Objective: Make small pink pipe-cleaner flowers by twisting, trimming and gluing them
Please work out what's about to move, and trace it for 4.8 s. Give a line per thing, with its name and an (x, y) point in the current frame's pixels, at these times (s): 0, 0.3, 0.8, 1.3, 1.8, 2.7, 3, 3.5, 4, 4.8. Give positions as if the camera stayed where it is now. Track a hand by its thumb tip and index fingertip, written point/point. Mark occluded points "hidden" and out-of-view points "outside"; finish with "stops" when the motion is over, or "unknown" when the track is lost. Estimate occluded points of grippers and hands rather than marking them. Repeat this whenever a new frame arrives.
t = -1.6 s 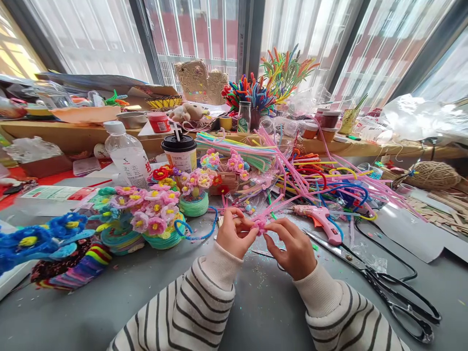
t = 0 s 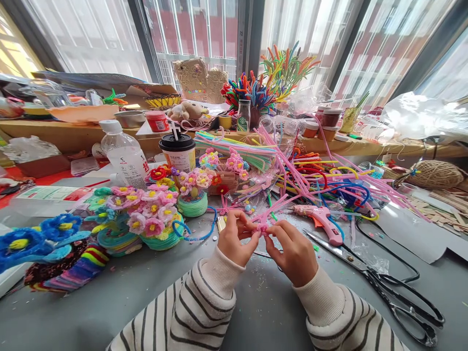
pink pipe-cleaner flower: (263, 226) (265, 227) (264, 224) (261, 229) (253, 224) (246, 213) (243, 216) (241, 220) (249, 220) (249, 219)
small silver scissors: (270, 257) (270, 257) (270, 257) (270, 257) (270, 257) (275, 255) (281, 232) (269, 238) (261, 249) (261, 249)
left hand: (261, 233)/(247, 223) (264, 232)/(244, 223) (266, 232)/(247, 220) (263, 229)/(246, 220) (255, 219)/(240, 215) (233, 212)/(238, 210) (231, 211)/(237, 209) (229, 212)/(233, 211) (251, 218)/(246, 210) (252, 219)/(248, 212)
right hand: (269, 237)/(266, 235) (270, 233)/(274, 242) (267, 232)/(272, 238) (267, 230)/(269, 240) (272, 230)/(273, 238) (290, 261)/(286, 265) (287, 240)/(287, 243) (263, 245)/(267, 258) (259, 267)/(258, 277) (252, 259)/(261, 273)

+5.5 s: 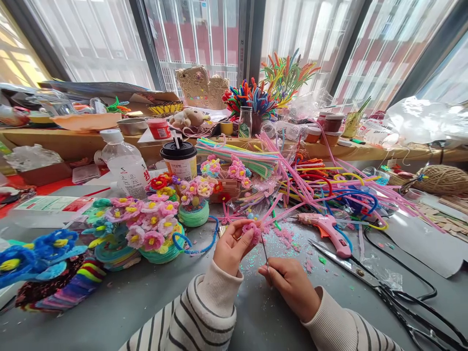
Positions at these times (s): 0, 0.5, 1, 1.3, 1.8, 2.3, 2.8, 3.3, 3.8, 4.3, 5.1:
left hand: (256, 231)/(251, 224) (255, 232)/(240, 218) (256, 231)/(239, 221) (256, 231)/(236, 221) (257, 232)/(235, 229) (260, 236)/(237, 232) (257, 234)/(238, 231) (257, 234)/(241, 229) (263, 238)/(243, 232) (260, 236)/(240, 229) (258, 233)/(241, 227)
right hand: (259, 266)/(273, 288) (260, 278)/(270, 284) (257, 277)/(268, 289) (259, 270)/(275, 290) (261, 275)/(268, 290) (261, 273)/(269, 290) (262, 267)/(272, 291) (267, 269)/(267, 285) (264, 273)/(268, 290) (262, 270)/(273, 290) (263, 275)/(273, 293)

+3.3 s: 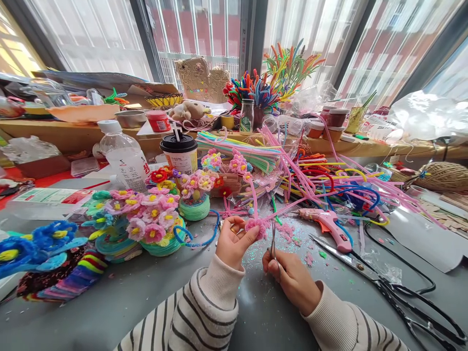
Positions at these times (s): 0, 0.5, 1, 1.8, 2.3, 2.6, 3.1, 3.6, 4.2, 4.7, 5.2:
left hand: (259, 228)/(242, 223) (265, 231)/(244, 226) (262, 230)/(241, 223) (259, 227)/(242, 221) (256, 224)/(239, 221) (257, 226)/(241, 220) (262, 230)/(263, 224) (266, 232)/(257, 231) (261, 228)/(256, 223) (266, 231)/(257, 231) (263, 228)/(255, 226)
right hand: (268, 262)/(269, 278) (265, 266)/(269, 282) (263, 263)/(274, 283) (264, 268)/(274, 286) (264, 261)/(279, 284) (268, 260)/(278, 280) (266, 265)/(274, 275) (263, 267)/(273, 275) (267, 268)/(272, 276) (267, 265)/(272, 280) (268, 260)/(279, 282)

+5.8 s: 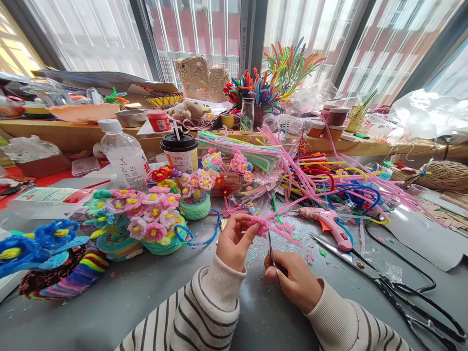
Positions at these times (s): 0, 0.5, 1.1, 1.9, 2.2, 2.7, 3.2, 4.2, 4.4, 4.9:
left hand: (258, 225)/(251, 221) (258, 226)/(252, 222) (257, 226)/(251, 220) (256, 224)/(249, 217) (259, 226)/(254, 217) (267, 233)/(264, 227) (260, 227)/(257, 220) (264, 229)/(256, 226) (262, 226)/(254, 224) (266, 229)/(256, 228)
right hand: (266, 269)/(273, 280) (267, 265)/(275, 281) (266, 266)/(276, 277) (268, 258)/(279, 275) (269, 270)/(271, 278) (272, 276)/(272, 284) (268, 264)/(279, 285) (276, 274)/(287, 289) (270, 270)/(291, 283) (274, 267)/(278, 281)

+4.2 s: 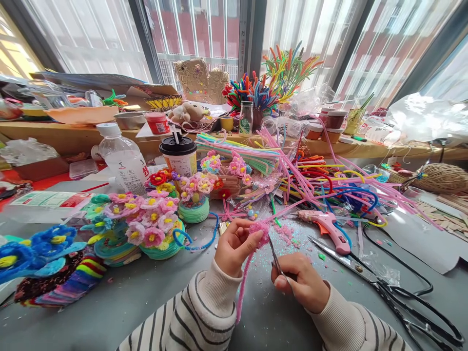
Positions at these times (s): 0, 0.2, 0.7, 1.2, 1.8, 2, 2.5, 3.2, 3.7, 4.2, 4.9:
pink pipe-cleaner flower: (259, 232) (256, 230) (260, 234) (263, 236) (273, 249) (273, 249) (280, 235) (265, 230) (266, 229) (265, 228) (262, 230)
small silver scissors: (276, 259) (274, 257) (275, 253) (276, 257) (292, 235) (294, 234) (298, 230) (284, 239) (275, 250) (277, 251) (274, 253)
left hand: (263, 233)/(255, 231) (261, 230)/(253, 228) (264, 234)/(255, 233) (268, 239)/(257, 241) (276, 247)/(271, 244) (272, 240)/(273, 244) (276, 245)/(272, 237) (263, 234)/(260, 237) (266, 235)/(262, 235) (266, 235)/(263, 237) (257, 232)/(255, 227)
right hand: (275, 280)/(285, 294) (269, 275)/(289, 287) (272, 272)/(276, 285) (271, 271)/(281, 287) (281, 246)/(282, 262) (281, 243)/(286, 255) (289, 230)/(293, 246) (287, 255)/(263, 263) (275, 274)/(267, 284) (270, 264)/(275, 285) (278, 277)/(274, 289)

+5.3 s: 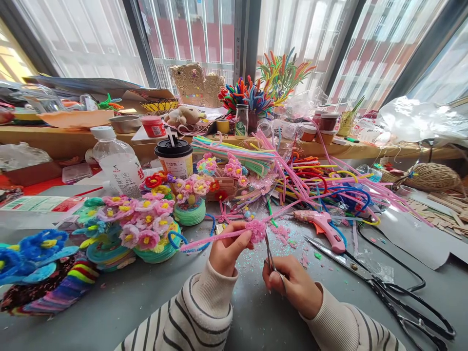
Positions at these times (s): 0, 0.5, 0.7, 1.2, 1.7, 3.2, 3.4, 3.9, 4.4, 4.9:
pink pipe-cleaner flower: (257, 230) (253, 228) (255, 228) (263, 233) (260, 233) (252, 232) (252, 232) (250, 232) stops
left hand: (252, 233)/(250, 228) (249, 231)/(246, 226) (250, 233)/(247, 227) (259, 238)/(257, 233) (257, 238)/(255, 233) (246, 228)/(237, 213) (246, 227)/(237, 213) (244, 226)/(237, 213) stops
right hand: (269, 277)/(272, 293) (261, 269)/(278, 290) (267, 266)/(275, 287) (275, 274)/(268, 286) (269, 270)/(274, 290) (265, 275)/(280, 291) (264, 276)/(282, 291) (259, 277)/(280, 291) (254, 276)/(279, 288) (256, 270)/(280, 286)

